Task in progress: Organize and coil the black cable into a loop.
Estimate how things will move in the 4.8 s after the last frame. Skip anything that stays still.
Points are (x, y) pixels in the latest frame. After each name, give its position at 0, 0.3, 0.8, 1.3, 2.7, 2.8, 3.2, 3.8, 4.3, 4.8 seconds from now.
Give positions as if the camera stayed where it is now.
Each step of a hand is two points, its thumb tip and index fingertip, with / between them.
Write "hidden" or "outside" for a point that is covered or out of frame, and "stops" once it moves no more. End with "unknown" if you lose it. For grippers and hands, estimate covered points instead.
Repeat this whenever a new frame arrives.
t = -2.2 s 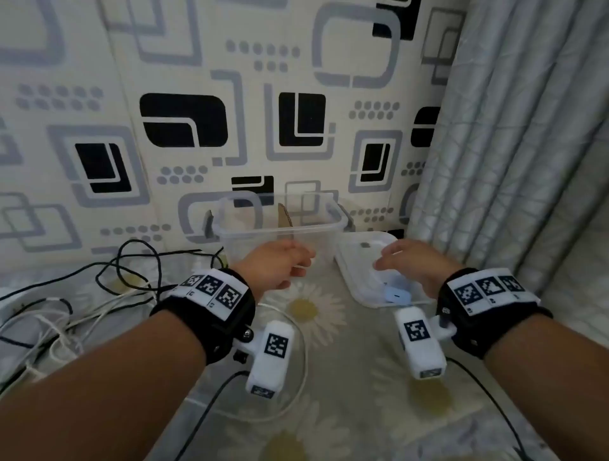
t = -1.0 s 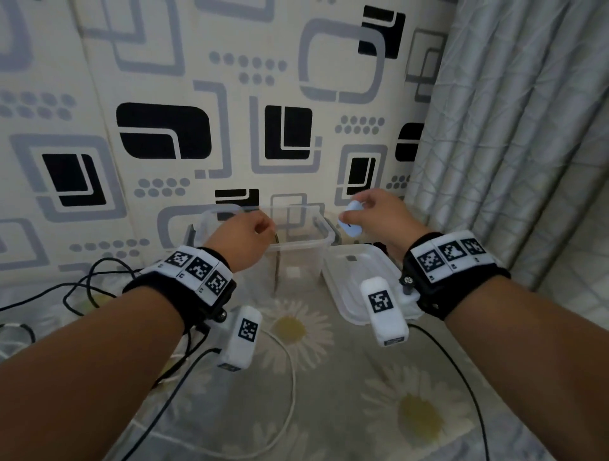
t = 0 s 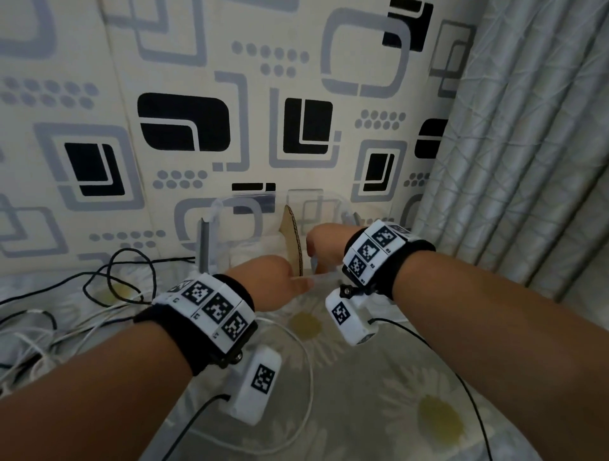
clear plastic box with cardboard divider: (281, 238) (281, 237) (281, 238) (285, 238) (260, 264) stops
black cable: (119, 278) (119, 278) (119, 278) (119, 278) (119, 278) (119, 278) (119, 278) (119, 278) (150, 272) (136, 168)
left hand: (311, 275)/(284, 296) (311, 279)/(285, 298) (311, 280)/(283, 298) (306, 258)/(286, 268) (229, 212)/(229, 214) (205, 215)/(204, 219) (148, 264)/(145, 272) (103, 335)/(110, 340) (71, 286)/(77, 315) (24, 244)/(36, 264)
right hand: (309, 277)/(315, 255) (320, 273)/(319, 261) (316, 274)/(321, 269) (332, 239)/(335, 249) (251, 208)/(260, 220) (231, 214)/(242, 227) (186, 262)/(197, 272) (173, 377)/(171, 365) (166, 248)/(171, 253) (185, 110)/(175, 124)

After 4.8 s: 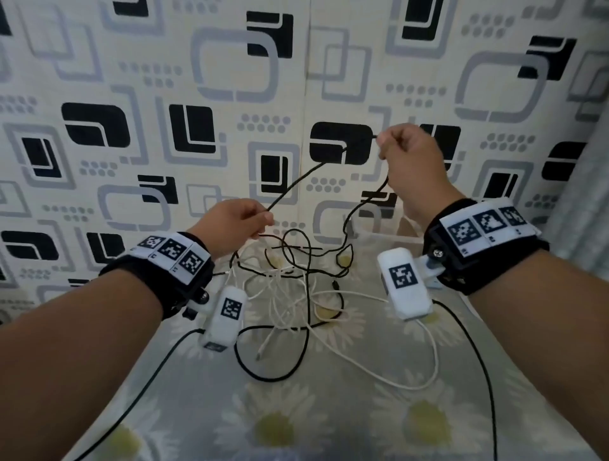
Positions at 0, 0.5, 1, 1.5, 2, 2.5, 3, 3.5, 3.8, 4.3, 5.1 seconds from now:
black cable: (319, 171) (310, 103) (328, 102) (348, 152) (327, 176) (332, 186) (344, 188) (342, 195) (331, 195) (318, 212) (305, 242)
left hand: (269, 209)/(271, 222) (244, 116)/(252, 127) (291, 139)/(309, 149) (294, 202)/(303, 207) (257, 185)/(253, 210) (304, 190)/(320, 204) (325, 187)/(342, 204) (316, 197)/(315, 220) (304, 196)/(309, 212) (301, 190)/(314, 192) (314, 224)/(333, 220)
right hand: (383, 131)/(379, 140) (386, 143)/(385, 151) (335, 147)/(352, 118) (453, 127)/(429, 140) (413, 199)/(406, 203) (379, 215)/(386, 200) (384, 212)/(384, 214) (417, 194)/(414, 198) (390, 229)/(385, 230) (345, 265)/(339, 263) (328, 272)/(313, 268)

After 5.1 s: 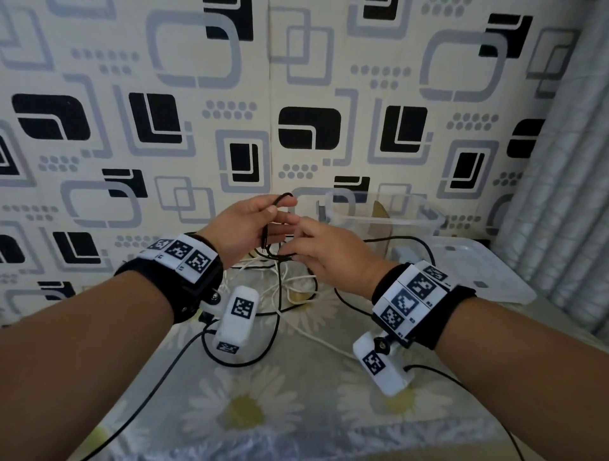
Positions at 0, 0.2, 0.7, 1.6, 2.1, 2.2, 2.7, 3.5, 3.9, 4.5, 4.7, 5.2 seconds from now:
black cable: (276, 228) (283, 234) (295, 239) (293, 222) (291, 216) (290, 215) (280, 213) (275, 238) (293, 255) (293, 231) (291, 222) (280, 216)
left hand: (279, 207)/(298, 203) (286, 218)/(303, 217) (294, 223)/(297, 250) (267, 207)/(274, 225) (262, 189)/(262, 206) (261, 188)/(263, 204) (253, 182)/(261, 200) (281, 212)/(287, 222) (297, 238)/(300, 250) (291, 221)/(292, 232) (278, 207)/(289, 222) (263, 201)/(271, 214)
right hand: (294, 254)/(279, 252) (290, 244)/(290, 234) (288, 234)/(312, 207) (329, 238)/(331, 214) (323, 241)/(315, 246) (325, 238)/(316, 237) (321, 252)/(306, 239) (286, 253)/(294, 241) (288, 258)/(301, 247) (290, 265)/(290, 274) (292, 259)/(290, 266) (338, 220)/(338, 221)

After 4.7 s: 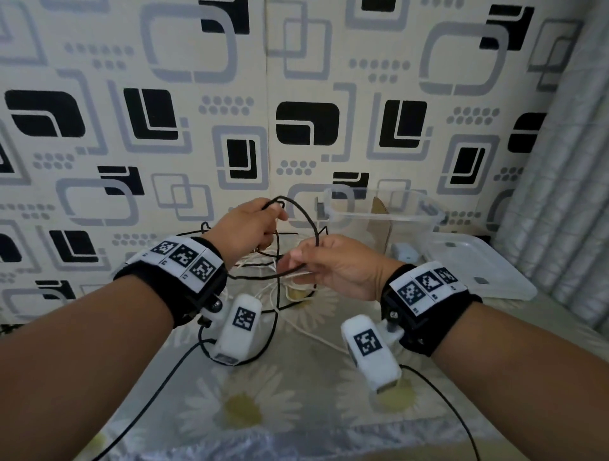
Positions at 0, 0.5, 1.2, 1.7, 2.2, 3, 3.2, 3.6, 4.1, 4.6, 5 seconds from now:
black cable: (288, 219) (277, 212) (272, 207) (267, 224) (283, 244) (291, 283) (285, 278) (291, 229) (295, 183) (267, 210) (244, 211)
left hand: (276, 203)/(287, 218) (260, 197)/(268, 210) (252, 181)/(258, 189) (264, 198)/(280, 196) (288, 219)/(295, 234) (287, 291)/(297, 293) (298, 279)/(281, 283) (292, 214)/(283, 219) (288, 161)/(280, 174) (263, 193)/(254, 205) (229, 187)/(227, 200)
right hand: (289, 256)/(287, 263) (337, 216)/(337, 217) (304, 236)/(303, 233) (302, 256)/(281, 240) (281, 260)/(292, 243) (281, 269)/(306, 238) (288, 244)/(313, 234) (285, 284)/(285, 263) (279, 230)/(270, 234) (368, 163)/(365, 152) (316, 222)/(307, 216)

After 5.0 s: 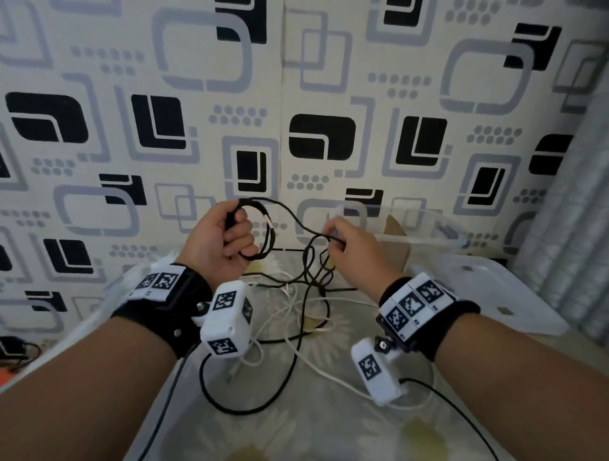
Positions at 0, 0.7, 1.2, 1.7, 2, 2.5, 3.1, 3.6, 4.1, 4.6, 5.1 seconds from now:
black cable: (255, 229) (263, 209) (290, 212) (304, 216) (307, 215) (282, 190) (305, 203) (283, 190) (272, 186) (249, 173) (232, 175)
left hand: (240, 203)/(238, 218) (252, 188)/(260, 191) (292, 189)/(295, 213) (317, 212)/(318, 222) (308, 226)/(316, 228) (278, 199)/(289, 197) (311, 202)/(305, 225) (271, 160)/(272, 185) (255, 156)/(256, 175) (220, 151)/(227, 162) (204, 159)/(215, 163)
right hand: (331, 243)/(321, 236) (301, 239)/(282, 236) (292, 226)/(304, 221) (307, 225)/(323, 208) (306, 224)/(324, 210) (294, 240)/(290, 247) (337, 178)/(325, 186) (318, 191)/(313, 201) (297, 227)/(292, 229) (288, 239)/(289, 234) (291, 243)/(281, 243)

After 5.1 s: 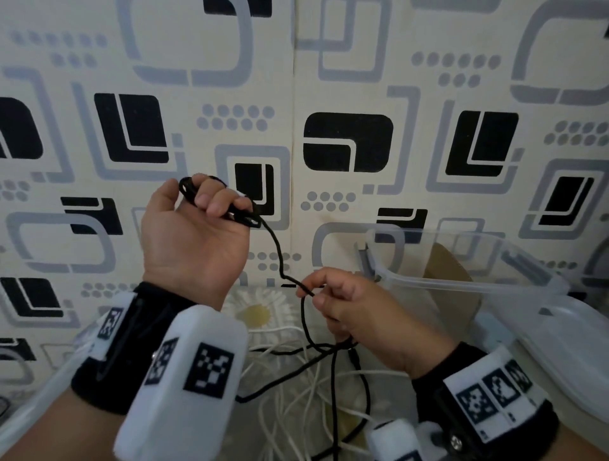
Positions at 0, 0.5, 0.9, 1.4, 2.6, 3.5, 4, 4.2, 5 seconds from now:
black cable: (224, 202) (254, 217) (286, 224) (306, 247) (291, 212) (282, 229) (270, 228) (280, 233) (302, 263)
left hand: (181, 179)/(196, 187) (235, 180)/(256, 192) (297, 205)/(307, 227) (329, 255)/(319, 278) (281, 197)/(284, 240) (253, 180)/(261, 205) (265, 195)/(273, 194) (287, 213)/(301, 211) (319, 286)/(316, 288)
right hand: (312, 296)/(296, 297) (314, 284)/(293, 293) (306, 285)/(295, 286) (336, 285)/(343, 264) (367, 228)/(358, 233) (324, 270)/(319, 265) (315, 296)/(303, 270) (308, 300)/(311, 286) (305, 319)/(343, 304)

